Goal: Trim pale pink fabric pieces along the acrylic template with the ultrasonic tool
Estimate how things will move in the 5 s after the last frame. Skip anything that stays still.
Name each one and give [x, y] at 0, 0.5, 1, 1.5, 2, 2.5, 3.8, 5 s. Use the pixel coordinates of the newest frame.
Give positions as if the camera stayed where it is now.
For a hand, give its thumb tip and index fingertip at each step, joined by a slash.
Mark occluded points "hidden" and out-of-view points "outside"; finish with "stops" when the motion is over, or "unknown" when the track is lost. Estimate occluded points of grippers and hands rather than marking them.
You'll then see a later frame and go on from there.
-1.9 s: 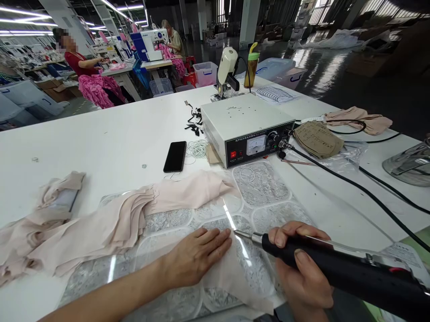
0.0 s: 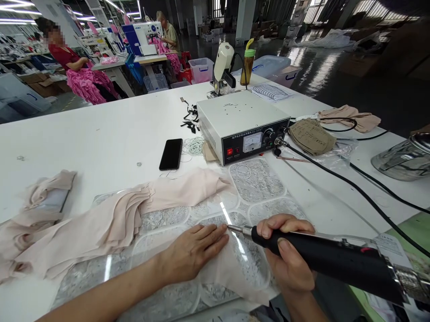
black handheld ultrasonic tool: [326, 256] [348, 276] [349, 273] [341, 269] [345, 272] [347, 275] [354, 274] [330, 256]
left hand: [208, 251]/[228, 238] [209, 248]/[229, 238] [210, 248]/[229, 239] [213, 249]/[229, 241] [212, 249]/[228, 242] [211, 247]/[229, 239] [214, 250]/[233, 245] [217, 256]/[233, 248]
right hand: [280, 234]/[285, 234] [309, 256]/[306, 247] [306, 253]/[306, 243] [306, 256]/[303, 246] [308, 257]/[305, 247] [307, 259]/[303, 248] [313, 257]/[313, 245] [292, 240]/[294, 229]

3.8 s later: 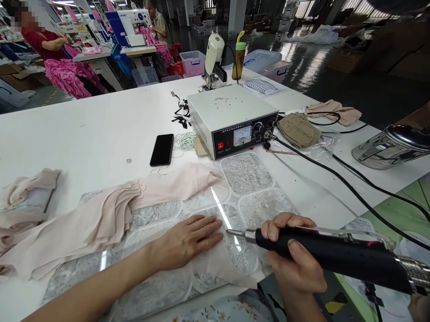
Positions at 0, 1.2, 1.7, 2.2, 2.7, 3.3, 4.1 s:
black handheld ultrasonic tool: [328, 252] [308, 238] [320, 250] [315, 250] [313, 250] [327, 261] [336, 266]
right hand: [294, 240]/[294, 229] [276, 226]/[278, 216] [284, 237]/[287, 227] [281, 237]/[282, 228] [275, 236]/[280, 230] [290, 249]/[289, 243] [297, 253]/[295, 242]

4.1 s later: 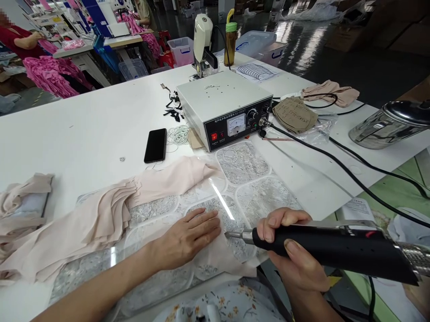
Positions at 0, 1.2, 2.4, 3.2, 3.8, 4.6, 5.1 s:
black handheld ultrasonic tool: [328, 247] [324, 245] [335, 257] [334, 263] [332, 263] [336, 267] [340, 270]
left hand: [208, 238]/[221, 230] [208, 241]/[223, 235] [211, 245]/[224, 239] [214, 255]/[227, 246] [213, 255]/[226, 247] [215, 260]/[225, 252] [217, 258]/[226, 252]
right hand: [291, 237]/[289, 227] [282, 232]/[283, 224] [297, 247]/[295, 237] [293, 252]/[290, 243] [293, 254]/[290, 244] [299, 259]/[295, 246] [300, 258]/[295, 246]

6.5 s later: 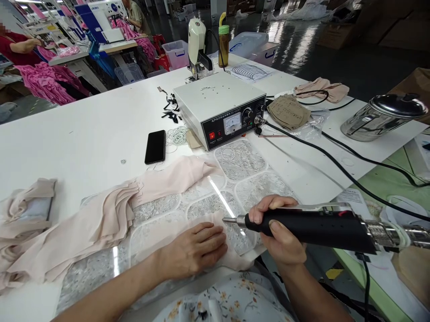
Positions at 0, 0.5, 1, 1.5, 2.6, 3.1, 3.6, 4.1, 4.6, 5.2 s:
black handheld ultrasonic tool: [310, 227] [327, 244] [324, 244] [333, 243] [318, 234] [348, 253] [344, 261] [352, 266] [350, 267] [336, 259]
pale pink fabric piece: [200, 241] [199, 241] [199, 241] [194, 233] [193, 232] stops
left hand: [220, 255]/[227, 249] [220, 255]/[227, 248] [219, 256]/[227, 249] [217, 240]/[224, 236] [218, 244]/[226, 237] [213, 238]/[221, 231] [221, 251]/[226, 241] [222, 253]/[228, 245] [225, 258]/[232, 245] [223, 260]/[233, 246]
right hand: [273, 219]/[275, 211] [290, 237]/[288, 227] [280, 234]/[281, 230] [297, 235]/[294, 225] [282, 229]/[283, 219] [310, 244]/[305, 234] [309, 254]/[307, 245] [312, 260]/[312, 253] [310, 261]/[312, 256] [300, 253]/[302, 243]

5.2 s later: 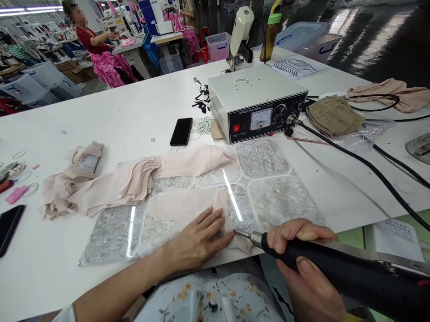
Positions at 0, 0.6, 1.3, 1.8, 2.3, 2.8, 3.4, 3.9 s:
black handheld ultrasonic tool: [343, 267] [335, 264] [338, 260] [340, 255] [327, 240] [313, 226] [315, 227] [319, 236]
right hand: [302, 251]/[307, 243] [301, 254]/[304, 247] [295, 243]/[298, 239] [287, 236]/[291, 234] [282, 220]/[287, 214] [267, 210]/[275, 204] [275, 211]/[281, 205] [278, 222]/[280, 215]

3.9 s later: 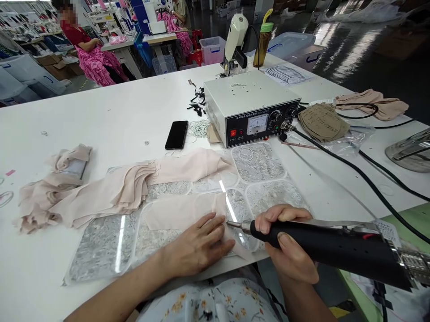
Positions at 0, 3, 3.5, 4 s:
black handheld ultrasonic tool: [324, 246] hidden [317, 238] [369, 269]
pale pink fabric piece: hidden [176, 175] [172, 179] [170, 222]
left hand: [221, 248]/[233, 243] [200, 185]/[199, 177] [199, 173]/[198, 164] [205, 223]/[201, 228]

